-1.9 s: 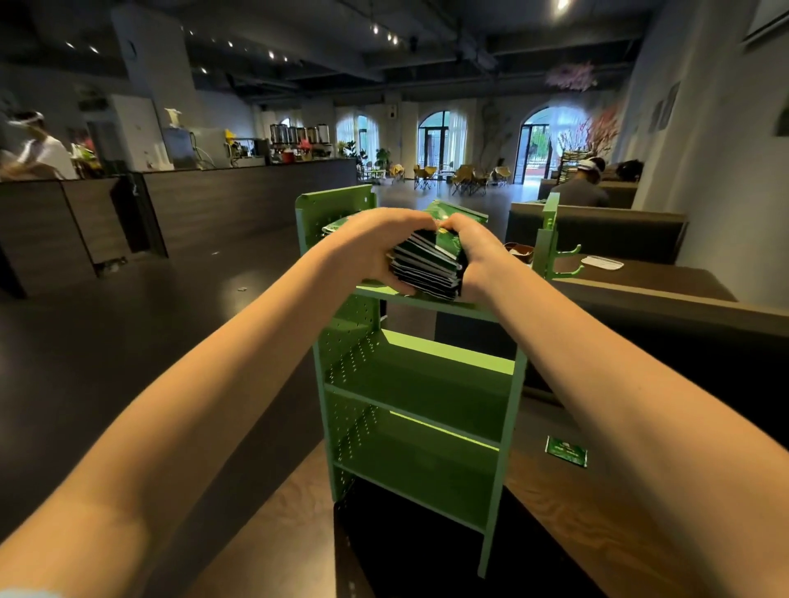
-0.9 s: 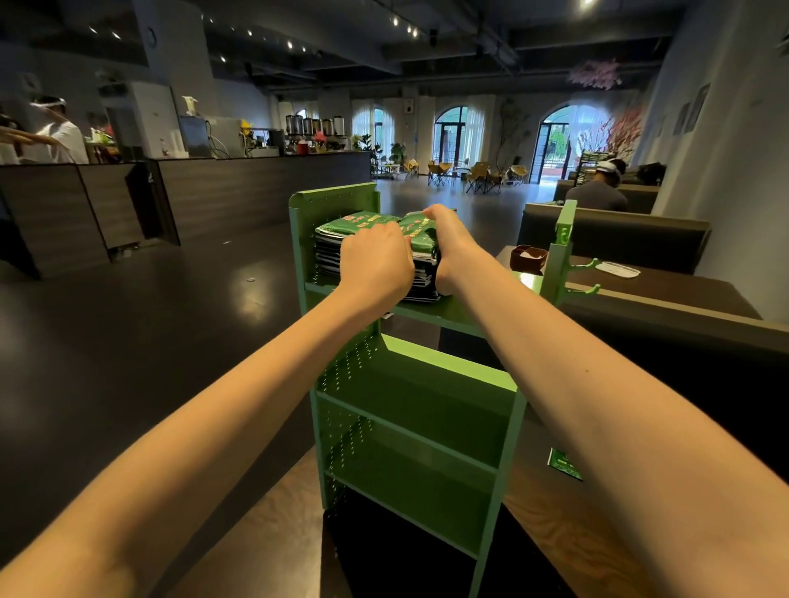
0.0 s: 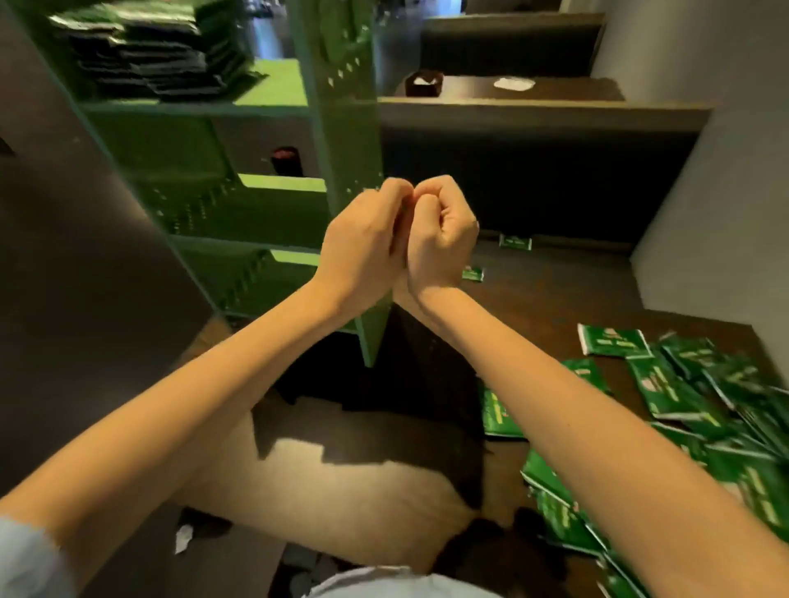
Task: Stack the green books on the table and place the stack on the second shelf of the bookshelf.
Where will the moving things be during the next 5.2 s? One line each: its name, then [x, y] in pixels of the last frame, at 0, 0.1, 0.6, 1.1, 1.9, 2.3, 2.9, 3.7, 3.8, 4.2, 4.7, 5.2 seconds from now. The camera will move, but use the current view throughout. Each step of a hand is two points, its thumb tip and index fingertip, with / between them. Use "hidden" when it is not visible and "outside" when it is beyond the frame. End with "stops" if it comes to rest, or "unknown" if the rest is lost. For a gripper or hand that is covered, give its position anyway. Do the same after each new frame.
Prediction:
stack of green books: hidden hidden hidden [581, 455] [605, 447] [622, 454] [521, 426] [547, 434] [554, 433] [558, 423] [558, 475] [555, 442]
left hand: [415, 219]/[407, 201] [500, 274]/[484, 260] [629, 458]/[563, 404] [601, 453]/[556, 432] [621, 429]/[612, 413] [653, 500]/[591, 408] [546, 425]/[505, 411] [561, 437]/[499, 393] [569, 445]/[509, 394] [580, 487]/[550, 412] [564, 529]/[526, 420] [581, 493]/[541, 418]
right hand: [424, 195]/[407, 204] [504, 255]/[484, 263] [664, 512]/[713, 468] [614, 502]/[654, 449] [625, 495]/[651, 444] [628, 499]/[653, 445] [627, 467]/[644, 437] [604, 439]/[616, 411] [577, 454]/[598, 430] [563, 495]/[564, 450] [560, 521]/[573, 418] [557, 497]/[562, 424]

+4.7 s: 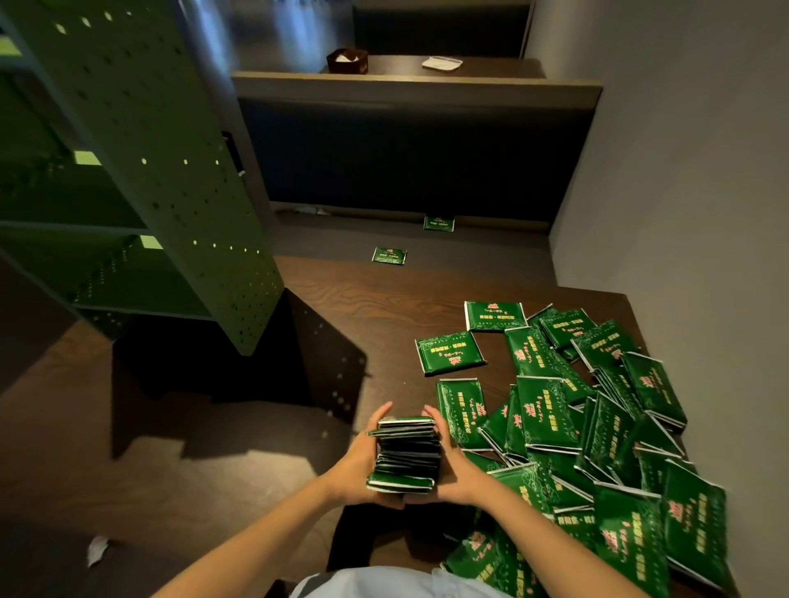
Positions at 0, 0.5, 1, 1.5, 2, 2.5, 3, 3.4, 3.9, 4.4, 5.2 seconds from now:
stack of green books: [406, 454] [411, 421] [416, 415] [409, 414] [399, 437] [385, 435] [394, 436] [395, 427] [381, 421] [381, 424] [389, 425]
left hand: [406, 507]/[386, 401] [426, 470]/[402, 399] [424, 470]/[401, 400] [383, 432]/[396, 375] [392, 472]/[406, 399] [379, 477]/[371, 399] [396, 465]/[390, 399] [402, 449]/[393, 411] [389, 474]/[365, 392] [383, 472]/[358, 391] [400, 473]/[376, 403]
right hand: [396, 499]/[424, 396] [406, 476]/[425, 403] [410, 473]/[432, 402] [409, 447]/[431, 361] [398, 476]/[409, 393] [398, 471]/[392, 395] [397, 465]/[395, 395] [395, 455]/[404, 383] [383, 478]/[404, 385] [383, 473]/[412, 378] [377, 473]/[403, 389]

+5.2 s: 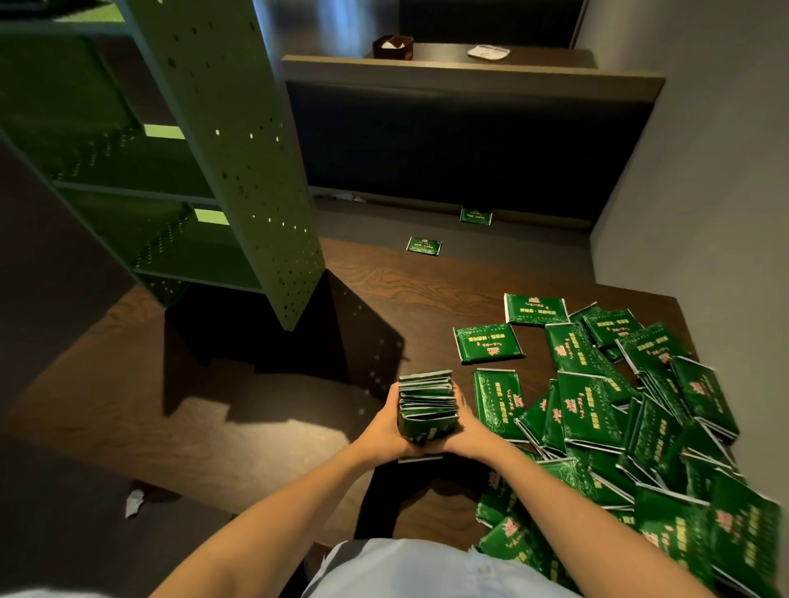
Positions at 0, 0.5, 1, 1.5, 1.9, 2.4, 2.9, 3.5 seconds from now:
stack of green books: [428, 407] [379, 329] [207, 231] [161, 230] [202, 363] [207, 368] [212, 371] [210, 356]
left hand: [439, 454]/[416, 385] [369, 345]/[357, 294] [129, 187]/[107, 154] [39, 231]/[57, 174] [149, 382]/[151, 333] [172, 386]/[170, 332] [175, 395]/[171, 330] [171, 372]/[180, 338]
right hand: [415, 452]/[442, 374] [370, 355]/[376, 305] [116, 229]/[120, 223] [64, 248]/[107, 182] [108, 375]/[181, 299] [140, 377]/[120, 332] [138, 387]/[146, 317] [127, 344]/[155, 313]

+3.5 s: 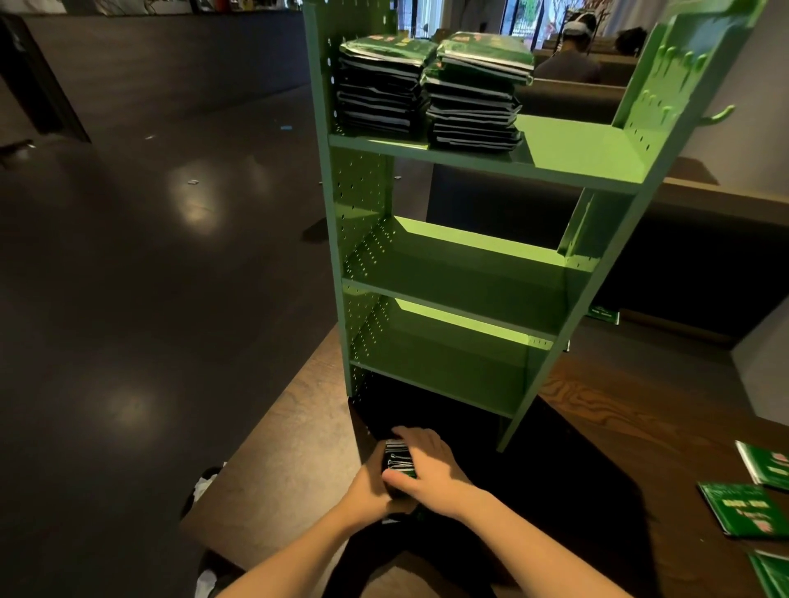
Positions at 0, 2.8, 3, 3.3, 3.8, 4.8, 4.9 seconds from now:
stack of green books: [398, 464] [367, 228] stops
left hand: [416, 506]/[399, 451] [580, 438]/[577, 419] [686, 528]/[694, 520] outside outside/[783, 596] outside outside/[773, 500]

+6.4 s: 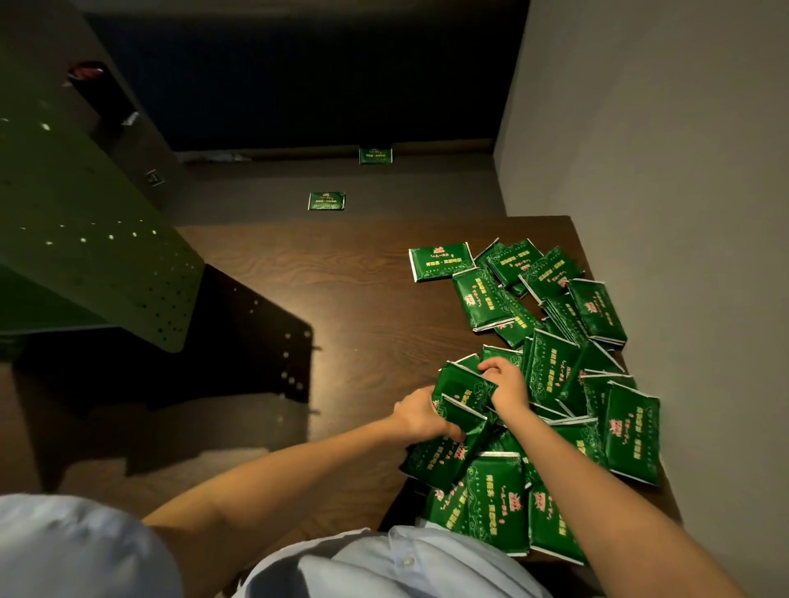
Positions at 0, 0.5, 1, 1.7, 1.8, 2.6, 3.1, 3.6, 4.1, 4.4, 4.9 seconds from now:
stack of green books: [451, 422] [438, 410] [353, 334] [102, 420] [64, 428] [29, 439] [89, 435] [46, 419] [29, 425] outside outside
left hand: [472, 439]/[456, 409] [444, 426]/[444, 381] [350, 361]/[352, 314] [111, 456]/[118, 404] [83, 465]/[84, 404] [73, 442]/[85, 382] [102, 452]/[101, 389] [63, 463]/[54, 398] [48, 474]/[59, 406] outside outside
right hand: [490, 372]/[476, 372] [495, 370]/[480, 367] [377, 381]/[381, 369] [126, 455]/[155, 380] [94, 478]/[105, 402] [36, 429]/[35, 364] [115, 447]/[111, 386] [57, 462]/[98, 365] [49, 460]/[81, 384] outside outside

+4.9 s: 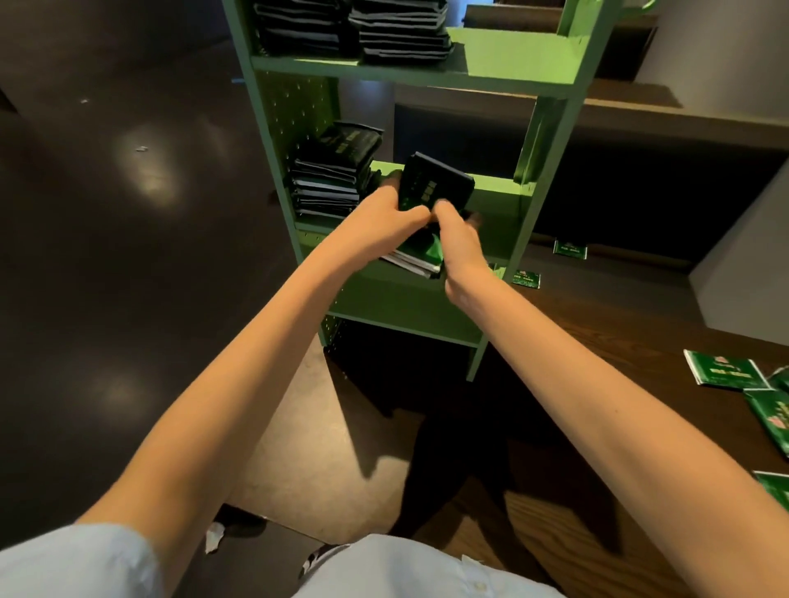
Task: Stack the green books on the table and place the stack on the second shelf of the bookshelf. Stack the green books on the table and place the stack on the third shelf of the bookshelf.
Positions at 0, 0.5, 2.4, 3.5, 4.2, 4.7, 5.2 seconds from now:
left hand: [431, 210]/[421, 204] [431, 165]/[414, 162] [714, 503]/[689, 452] outside/[775, 495] outside [760, 480]/[735, 469] [729, 481]/[704, 466]
right hand: [426, 205]/[439, 211] [429, 165]/[419, 185] [761, 457]/[744, 451] outside outside outside outside

